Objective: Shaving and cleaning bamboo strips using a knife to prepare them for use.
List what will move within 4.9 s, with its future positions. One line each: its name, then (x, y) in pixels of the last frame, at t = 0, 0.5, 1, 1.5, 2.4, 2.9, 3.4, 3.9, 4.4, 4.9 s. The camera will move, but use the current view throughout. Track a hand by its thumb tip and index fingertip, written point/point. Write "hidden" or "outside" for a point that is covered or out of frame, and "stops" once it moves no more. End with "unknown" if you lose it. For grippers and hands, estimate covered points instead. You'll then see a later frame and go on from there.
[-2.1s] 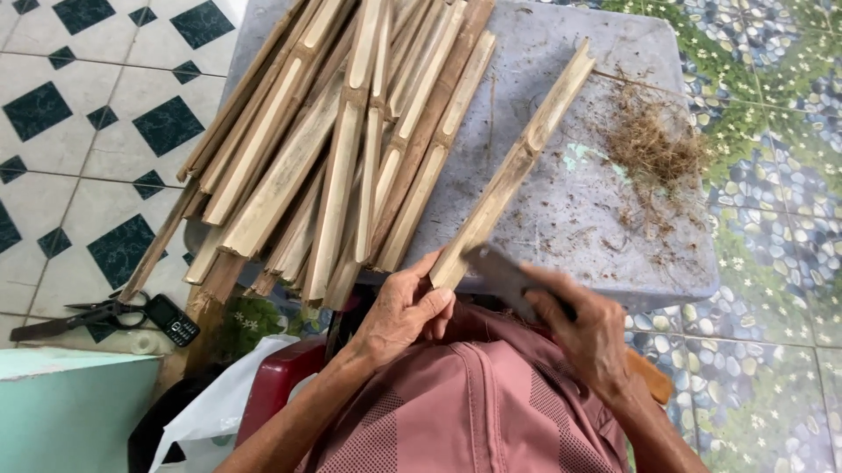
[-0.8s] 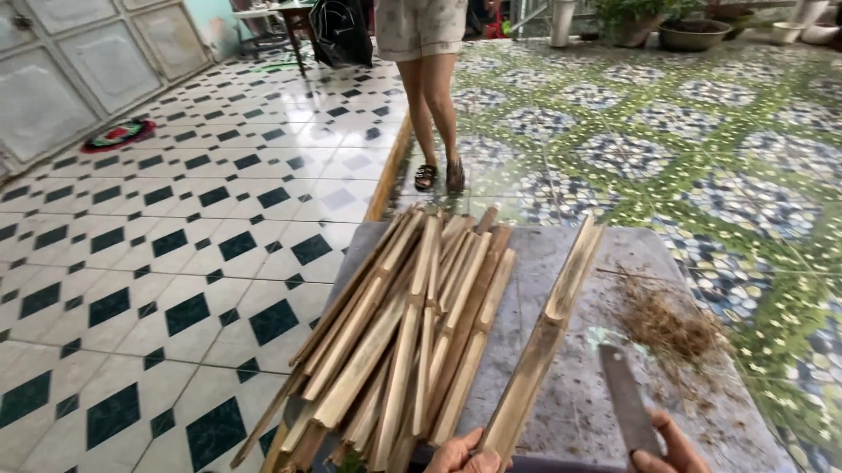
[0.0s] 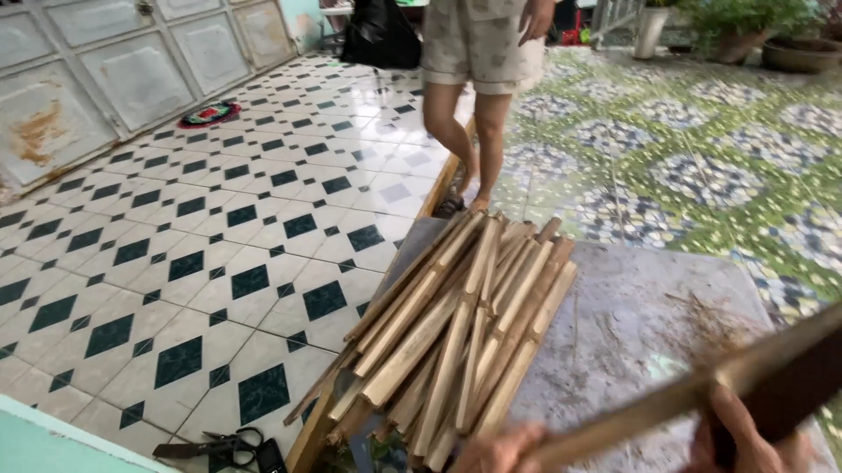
split bamboo strip: (684, 398) (654, 351) (578, 348) (567, 341) (557, 361) (567, 363) (574, 374) (573, 383) (577, 383) (587, 392)
broad knife with wooden handle: (783, 394) (683, 382) (668, 398) (711, 420) (644, 445) outside outside outside outside outside
left hand: (526, 455)/(540, 413) (571, 444)/(566, 393) (549, 425)/(550, 422) (531, 413)/(537, 411) (530, 418)/(538, 405) (530, 420)/(531, 414) (524, 427)/(528, 413) (532, 434)/(531, 415) (530, 438)/(529, 423) (537, 439)/(539, 427)
right hand: (706, 380)/(712, 434) (617, 395)/(627, 451) (624, 408)/(608, 383) (752, 416)/(658, 378) (629, 462)/(636, 440) outside/(573, 428) outside/(563, 414) outside/(589, 418) outside/(591, 432) outside/(591, 415)

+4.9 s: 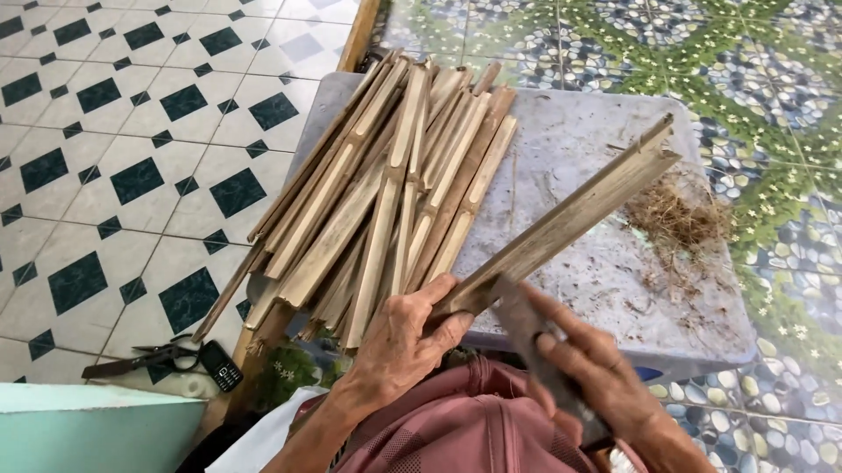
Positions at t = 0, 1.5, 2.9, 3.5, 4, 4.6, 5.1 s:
split bamboo strip: (520, 258) (445, 289) (536, 300) (534, 254) (510, 223) (512, 223) (509, 231)
broad knife with wooden handle: (546, 361) (721, 291) (526, 326) (527, 335) (535, 349) (539, 349) (531, 347)
left hand: (467, 314)/(469, 301) (403, 346)/(402, 342) (478, 329)/(497, 289) (470, 297)/(476, 266) (465, 278)/(461, 256) (464, 283)/(459, 236) (468, 282)/(467, 253)
right hand: (544, 345)/(523, 281) (725, 269)/(730, 209) (532, 334)/(516, 298) (525, 353)/(519, 314) (529, 331)/(502, 301) (530, 333)/(511, 289) (529, 333)/(510, 291)

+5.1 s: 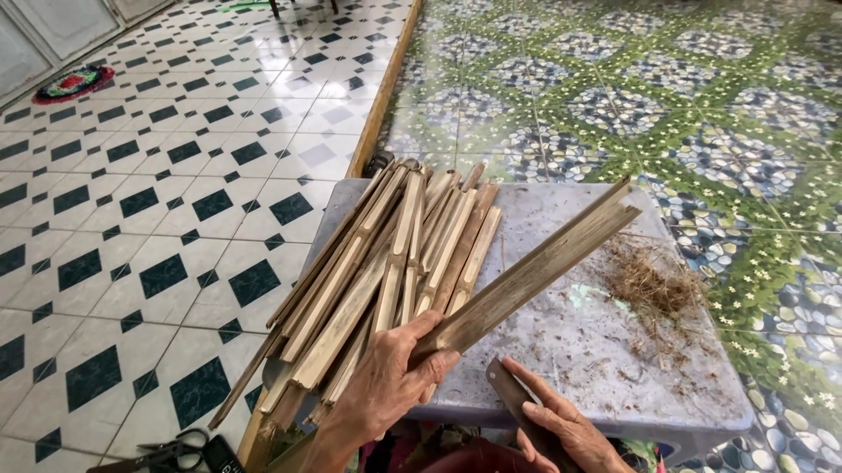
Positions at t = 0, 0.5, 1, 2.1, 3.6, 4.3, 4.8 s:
split bamboo strip: (489, 306) (497, 305) (498, 314) (505, 317) (515, 321) (479, 328) (496, 334)
left hand: (458, 352)/(457, 327) (460, 355)/(458, 334) (465, 355)/(464, 338) (470, 363)/(467, 324) (473, 371)/(461, 319) (450, 380)/(436, 335) (459, 389)/(444, 344)
right hand: (524, 403)/(505, 363) (521, 398)/(504, 363) (521, 405)/(503, 362) (522, 407)/(503, 363) (522, 408)/(503, 363) (519, 402)/(500, 342) (538, 400)/(510, 344)

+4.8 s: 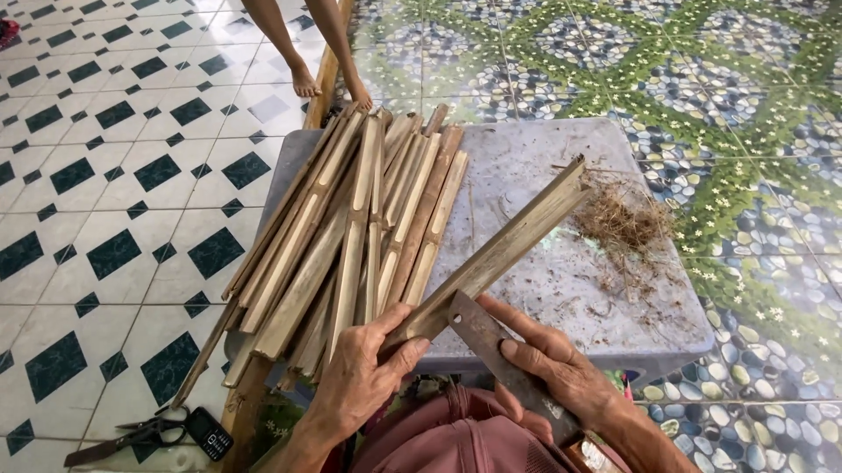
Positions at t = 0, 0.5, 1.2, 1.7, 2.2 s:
split bamboo strip: (463, 286) (451, 309) (453, 316) (459, 325) (464, 338)
broad knife with wooden handle: (510, 368) (622, 295) (558, 343) (582, 323) (563, 327)
left hand: (427, 346)/(410, 302) (415, 361)/(412, 337) (426, 364)/(412, 327) (419, 377)/(420, 359) (431, 377)/(430, 364)
right hand: (506, 350)/(477, 295) (609, 276)/(600, 225) (553, 325)/(535, 276) (586, 306)/(571, 266) (559, 305)/(551, 272)

